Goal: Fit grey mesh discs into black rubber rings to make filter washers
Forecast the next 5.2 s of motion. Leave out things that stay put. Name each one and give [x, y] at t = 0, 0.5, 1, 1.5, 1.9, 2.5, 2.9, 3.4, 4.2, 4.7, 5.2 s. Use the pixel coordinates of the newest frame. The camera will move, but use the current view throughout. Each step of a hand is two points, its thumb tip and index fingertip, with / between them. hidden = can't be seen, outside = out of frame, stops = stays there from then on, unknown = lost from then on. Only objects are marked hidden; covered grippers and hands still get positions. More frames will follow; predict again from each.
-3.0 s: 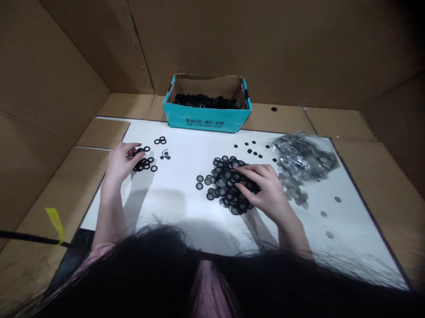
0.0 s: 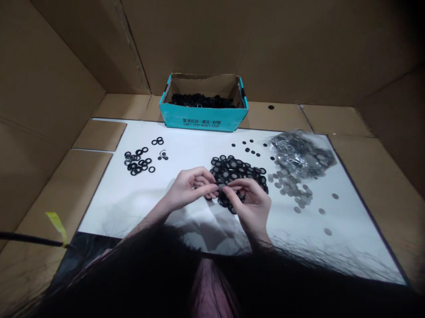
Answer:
left hand: [222, 188]/[213, 184] [221, 190]/[215, 186] [218, 187]/[217, 187] [219, 183]/[214, 186] [218, 184]/[222, 177] [216, 183]/[213, 184] [218, 183]/[214, 183] [218, 185]/[216, 185] [219, 190]/[213, 192] [216, 191]/[210, 193] [219, 190]/[216, 192]
right hand: [224, 186]/[228, 186] [221, 188]/[220, 195] [220, 188]/[220, 194] [224, 188]/[219, 183] [220, 188]/[219, 191] [222, 186]/[221, 190] [222, 186]/[222, 191] [223, 186]/[223, 193] [223, 188]/[225, 195] stops

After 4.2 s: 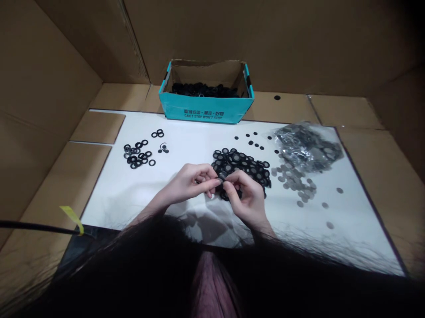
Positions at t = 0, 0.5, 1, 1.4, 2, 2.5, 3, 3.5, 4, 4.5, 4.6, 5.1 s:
left hand: [222, 184]/[215, 186] [219, 185]/[212, 186] [221, 183]/[218, 186] [219, 190]/[214, 190] [221, 187]/[213, 186] [222, 182]/[215, 184] [220, 182]/[212, 182] [217, 187]/[210, 186] [214, 187]/[209, 186] [220, 183]/[212, 182] stops
right hand: [226, 181]/[227, 189] [223, 183]/[226, 190] [224, 180]/[226, 191] [221, 183]/[223, 192] [223, 180]/[223, 189] [223, 176]/[224, 187] [222, 177]/[222, 187] [220, 178]/[220, 188] [217, 181]/[219, 190] [223, 179]/[225, 190] stops

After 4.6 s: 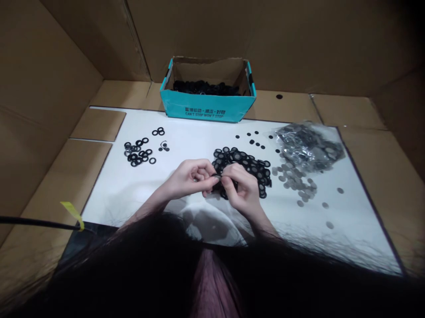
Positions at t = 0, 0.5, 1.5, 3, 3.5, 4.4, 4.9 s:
left hand: [219, 182]/[212, 181] [220, 181]/[215, 181] [221, 176]/[217, 175] [220, 175]/[216, 179] [222, 179]/[215, 183] [223, 174]/[219, 171] [220, 171]/[218, 176]
right hand: [223, 177]/[224, 188] [222, 177]/[224, 186] [225, 173]/[224, 182] [224, 173]/[225, 179] [226, 173]/[227, 181] stops

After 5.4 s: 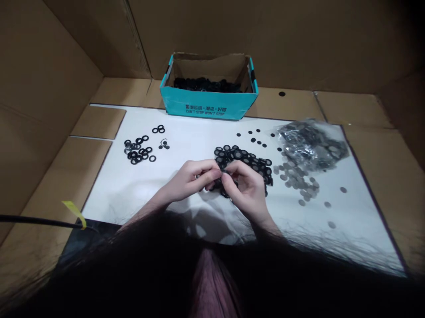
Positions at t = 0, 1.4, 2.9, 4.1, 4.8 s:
black rubber ring: [222, 171] [223, 177] [223, 176] [223, 177] [224, 180]
grey mesh disc: [222, 170] [223, 176] [223, 174] [223, 175] [224, 180]
right hand: [223, 174]/[226, 182] [223, 184]/[236, 182] [225, 184]/[238, 183] [220, 181]/[241, 168] [228, 177]/[234, 168]

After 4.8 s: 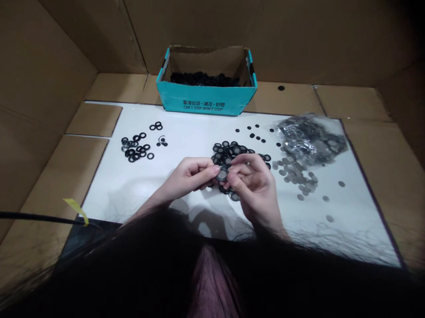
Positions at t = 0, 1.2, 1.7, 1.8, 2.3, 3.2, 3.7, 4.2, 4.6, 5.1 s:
black rubber ring: [222, 176] [226, 174] [226, 175] [227, 175] [226, 175] [226, 182] [230, 185] [232, 181] [226, 176] [227, 175]
grey mesh disc: [222, 176] [226, 173] [226, 174] [227, 175] [226, 175] [226, 181] [230, 184] [232, 180] [226, 175] [227, 175]
left hand: [222, 168]/[210, 184] [227, 177]/[223, 176] [224, 178]/[225, 177] [222, 178]/[226, 178] [220, 176]/[223, 175] [225, 186]/[220, 185] [229, 189]/[225, 189] [229, 187]/[226, 184] [226, 182]/[224, 184] [229, 182]/[222, 185]
right hand: [226, 173]/[233, 164] [224, 177]/[220, 164] [231, 177]/[232, 180] [233, 175]/[232, 174] [234, 172]/[230, 180] [227, 187]/[231, 195] [230, 189]/[230, 193] [233, 183]/[231, 186] [230, 179]/[227, 186] [232, 173]/[233, 187]

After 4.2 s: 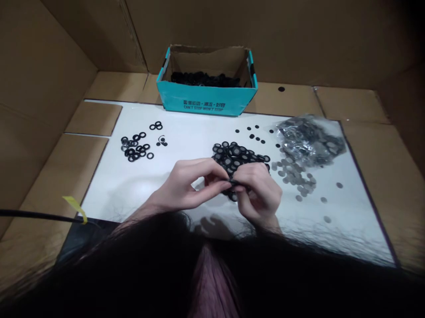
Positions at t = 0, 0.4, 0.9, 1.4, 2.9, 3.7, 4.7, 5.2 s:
black rubber ring: [232, 182] [226, 176] [227, 176] [229, 179] [227, 188] [220, 179] hidden hidden
grey mesh disc: [232, 181] [226, 176] [227, 176] [229, 179] [227, 188] [220, 179] hidden hidden
left hand: [228, 187]/[226, 184] [226, 182]/[224, 185] [229, 183]/[222, 185] [231, 188]/[223, 188] [225, 190]/[223, 189] [215, 177]/[213, 177] [135, 146]/[131, 142] [131, 145]/[126, 140]
right hand: [233, 183]/[230, 186] [229, 180]/[227, 186] [232, 173]/[233, 188] [235, 168]/[229, 187] [230, 186]/[227, 187] [228, 177]/[226, 178] [317, 191]/[319, 182] [303, 185]/[304, 183]

